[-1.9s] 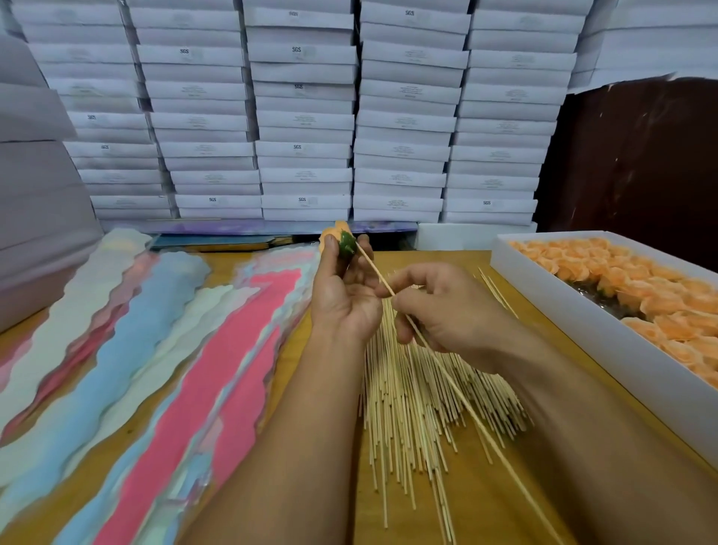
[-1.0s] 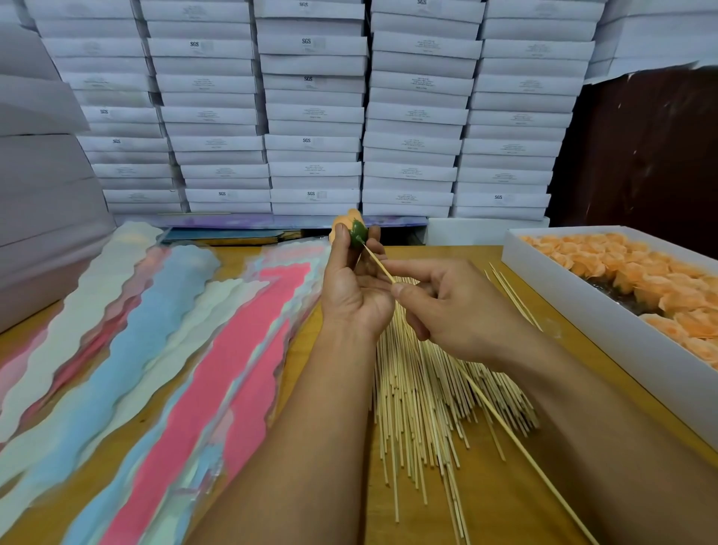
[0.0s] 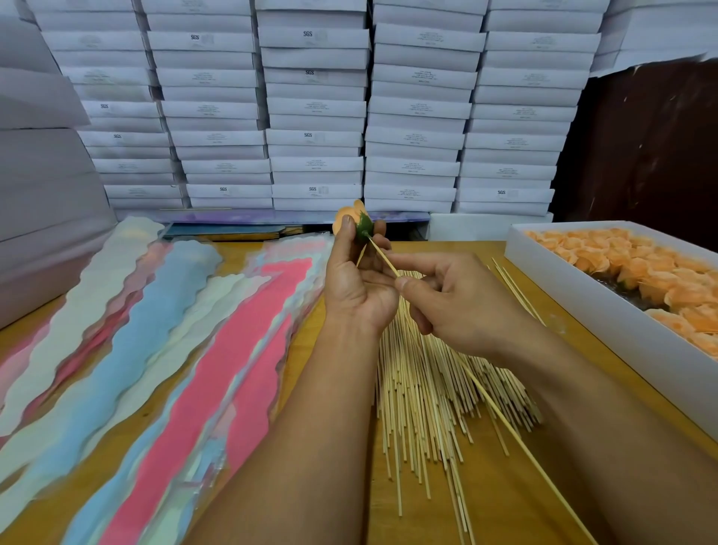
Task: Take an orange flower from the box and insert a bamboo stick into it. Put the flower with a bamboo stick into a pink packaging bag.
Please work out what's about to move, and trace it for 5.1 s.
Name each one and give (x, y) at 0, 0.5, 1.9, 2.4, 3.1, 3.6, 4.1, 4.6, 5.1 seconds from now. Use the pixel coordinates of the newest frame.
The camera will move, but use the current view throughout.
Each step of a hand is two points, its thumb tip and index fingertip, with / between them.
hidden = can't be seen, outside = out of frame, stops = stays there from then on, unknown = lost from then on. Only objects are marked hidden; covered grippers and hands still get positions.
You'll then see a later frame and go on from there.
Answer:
orange flower: (353, 221) (354, 222) (354, 224) (354, 224) (369, 235) (412, 213) (417, 216) (404, 223) (399, 234)
bamboo stick: (473, 378) (476, 380) (479, 385) (481, 386) (489, 389) (500, 377) (478, 375) (477, 381) (471, 386)
pink packaging bag: (255, 396) (255, 396) (255, 396) (255, 396) (255, 396) (255, 396) (255, 396) (255, 396) (252, 419)
left hand: (362, 218)/(376, 223) (360, 216)/(376, 224) (360, 219)/(375, 226) (362, 218)/(375, 225) (384, 236)/(392, 240) (386, 248)/(379, 251) (292, 278)/(273, 278) (284, 293)/(277, 302) (278, 266)/(267, 279)
right hand: (398, 274)/(372, 246) (398, 274)/(373, 246) (399, 275)/(373, 248) (400, 275)/(375, 247) (404, 278)/(380, 268) (431, 258)/(422, 270) (431, 260)/(421, 265) (420, 268)/(412, 271) (418, 279)/(407, 286)

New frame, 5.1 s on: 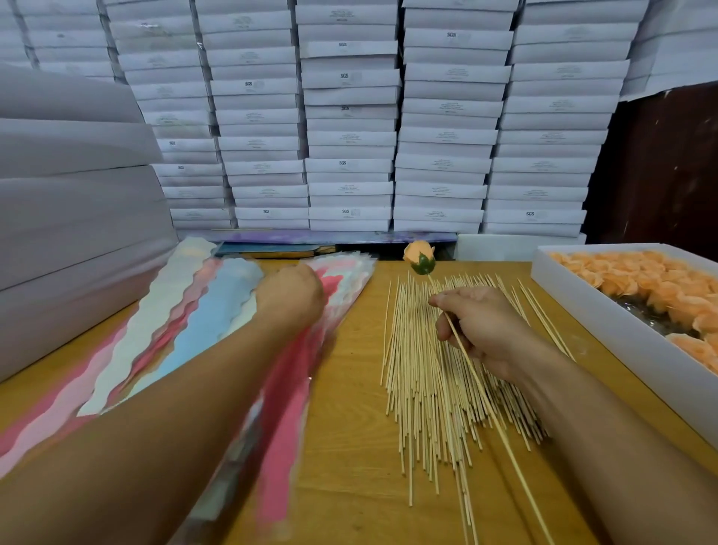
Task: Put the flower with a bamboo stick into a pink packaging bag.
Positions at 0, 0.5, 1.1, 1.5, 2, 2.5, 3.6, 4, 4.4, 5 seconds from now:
orange flower: (420, 256) (422, 240) (420, 242) (411, 243) (407, 252) (403, 261) (481, 213) (459, 230) (428, 227) (423, 242)
bamboo stick: (485, 399) (482, 392) (487, 391) (482, 390) (506, 397) (509, 402) (457, 269) (436, 292) (419, 277) (417, 287)
pink packaging bag: (287, 410) (332, 463) (439, 413) (427, 399) (431, 402) (427, 407) (357, 405) (372, 408) (380, 403) (396, 390)
left hand: (312, 282)/(302, 293) (392, 324)/(385, 319) (406, 269)/(359, 257) (385, 288)/(379, 286) (380, 291)/(382, 284) (378, 294)/(380, 293) (403, 317)/(404, 315) (407, 311)/(407, 310) (410, 299)/(408, 300) (416, 296)/(410, 290)
right hand: (436, 297)/(426, 303) (430, 290)/(422, 299) (434, 291)/(426, 300) (426, 292)/(420, 303) (427, 296)/(425, 309) (423, 301)/(421, 317) (471, 244)/(460, 237) (447, 264)/(437, 259) (410, 284)/(405, 283) (413, 275)/(414, 299)

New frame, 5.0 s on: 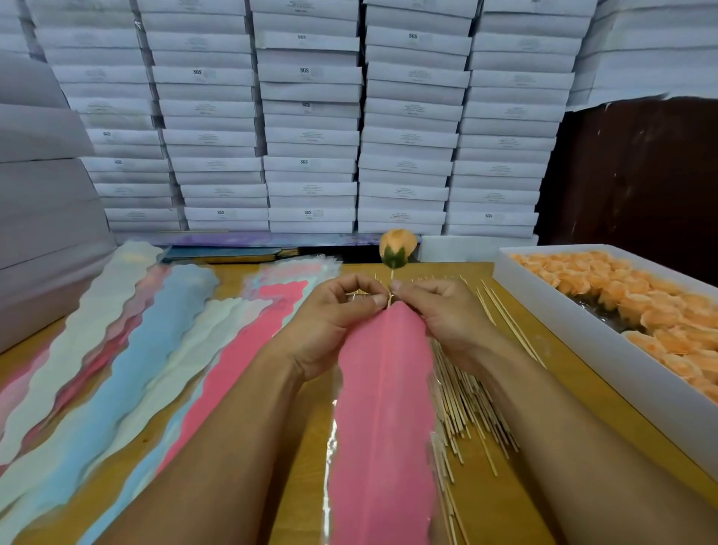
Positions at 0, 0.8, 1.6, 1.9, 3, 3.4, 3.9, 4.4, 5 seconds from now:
orange flower: (396, 247) (406, 283) hidden hidden hidden hidden hidden hidden hidden
pink packaging bag: (384, 421) (387, 422) (348, 421) (364, 419) (405, 392) (366, 358) (395, 307) (212, 309) (55, 355)
left hand: (391, 305)/(385, 299) (396, 303)/(395, 301) (390, 289)/(394, 288) (401, 282)/(394, 270) (419, 345)/(421, 336) (354, 286)/(346, 288) (406, 301)/(400, 298) (243, 285)/(219, 281) (62, 349)/(38, 369)
right hand: (386, 282)/(388, 308) (408, 284)/(396, 286) (385, 299)/(386, 308) (398, 310)/(402, 292) (448, 260)/(438, 280) (373, 408)/(383, 424) (384, 338)/(390, 356) (381, 327)/(372, 343) (385, 327)/(377, 340)

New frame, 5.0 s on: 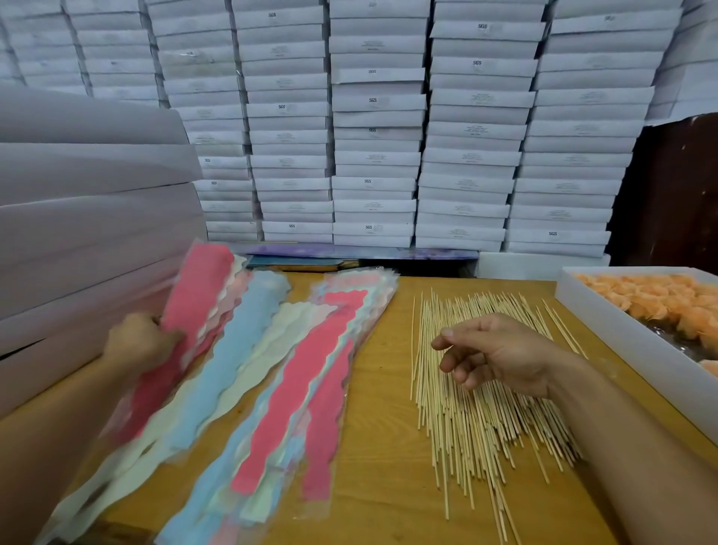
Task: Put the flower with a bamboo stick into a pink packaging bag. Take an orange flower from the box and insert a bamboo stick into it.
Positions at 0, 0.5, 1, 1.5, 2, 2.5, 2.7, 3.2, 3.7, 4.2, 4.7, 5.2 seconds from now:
orange flower: hidden hidden hidden hidden hidden hidden hidden hidden hidden (605, 253) (491, 298) (426, 287)
left hand: (178, 333)/(162, 347) (271, 305)/(264, 296) (368, 319)/(352, 310) (408, 333)/(378, 313) (406, 338)/(385, 308) (442, 318)/(429, 319) (448, 315)/(432, 321) (463, 318)/(443, 322) (469, 318)/(449, 321) (477, 310)/(460, 296) (496, 315)/(495, 303) (431, 296)/(418, 280)
right hand: (442, 335)/(433, 347) (446, 332)/(439, 345) (440, 332)/(432, 342) (449, 322)/(442, 333) (474, 323)/(467, 332) (480, 340)/(481, 354) (488, 318)/(504, 336) (632, 326)/(653, 307) (610, 313)/(610, 294) (589, 256)/(601, 257) (479, 297)/(488, 301) (460, 350)/(488, 350)

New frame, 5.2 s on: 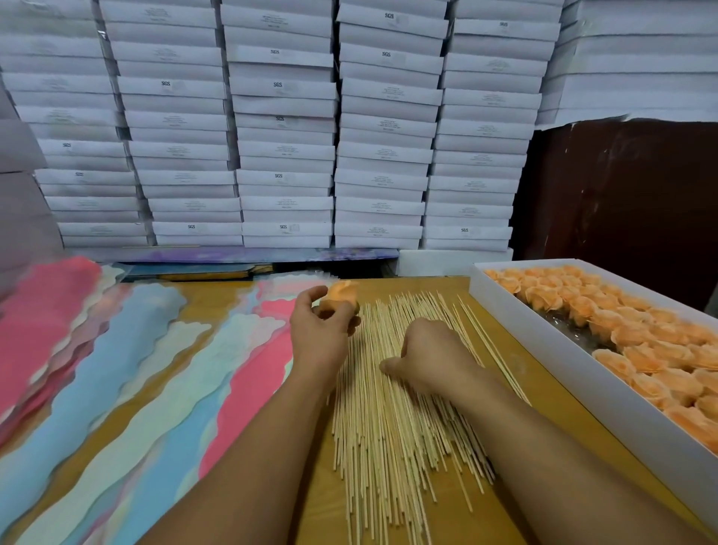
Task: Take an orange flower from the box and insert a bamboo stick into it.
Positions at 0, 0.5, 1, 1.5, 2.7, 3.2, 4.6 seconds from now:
orange flower: (340, 296) (349, 299) (335, 286) (317, 277) (323, 275) (321, 275) (328, 275)
bamboo stick: hidden hidden (445, 395) (447, 410) (447, 422) (448, 422) (455, 424)
left hand: (346, 305)/(331, 287) (352, 305)/(343, 295) (335, 292)/(331, 277) (320, 273)/(335, 281) (325, 271)/(332, 274) (324, 272)/(332, 276) (334, 274)/(333, 273)
right hand: (380, 362)/(408, 360) (407, 348)/(410, 365) (401, 312)/(387, 322) (376, 312)/(359, 280) (368, 324)/(342, 285) stops

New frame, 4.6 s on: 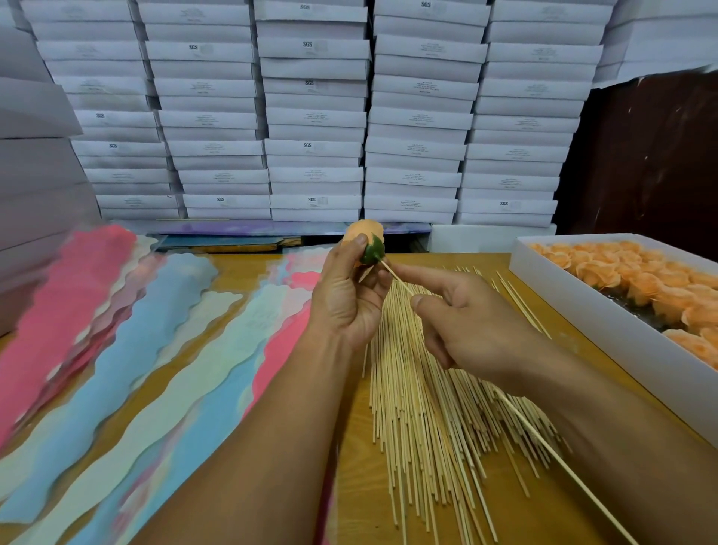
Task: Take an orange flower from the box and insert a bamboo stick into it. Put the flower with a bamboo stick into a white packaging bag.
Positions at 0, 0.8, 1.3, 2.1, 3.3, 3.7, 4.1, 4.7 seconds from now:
orange flower: (365, 242) (381, 240) (419, 239) (411, 244) (409, 252) (414, 217) (410, 218) (406, 221)
bamboo stick: (507, 401) (532, 403) (501, 397) (481, 409) (481, 411) (461, 396) (474, 399) (465, 392)
white packaging bag: (185, 385) (185, 385) (185, 385) (225, 364) (185, 323) outside (475, 467) (427, 420)
left hand: (372, 241)/(369, 241) (376, 238)/(365, 242) (390, 284)/(396, 275) (295, 287)/(286, 292) (266, 293)/(267, 303) (371, 312)/(375, 315) (395, 281)/(372, 284) (380, 301)/(349, 259)
right hand: (412, 290)/(385, 250) (424, 286)/(407, 295) (438, 289)/(426, 298) (429, 299)/(421, 309) (428, 305)/(419, 315) (418, 292)/(411, 300) (425, 295)/(420, 302) (418, 300)/(414, 305)

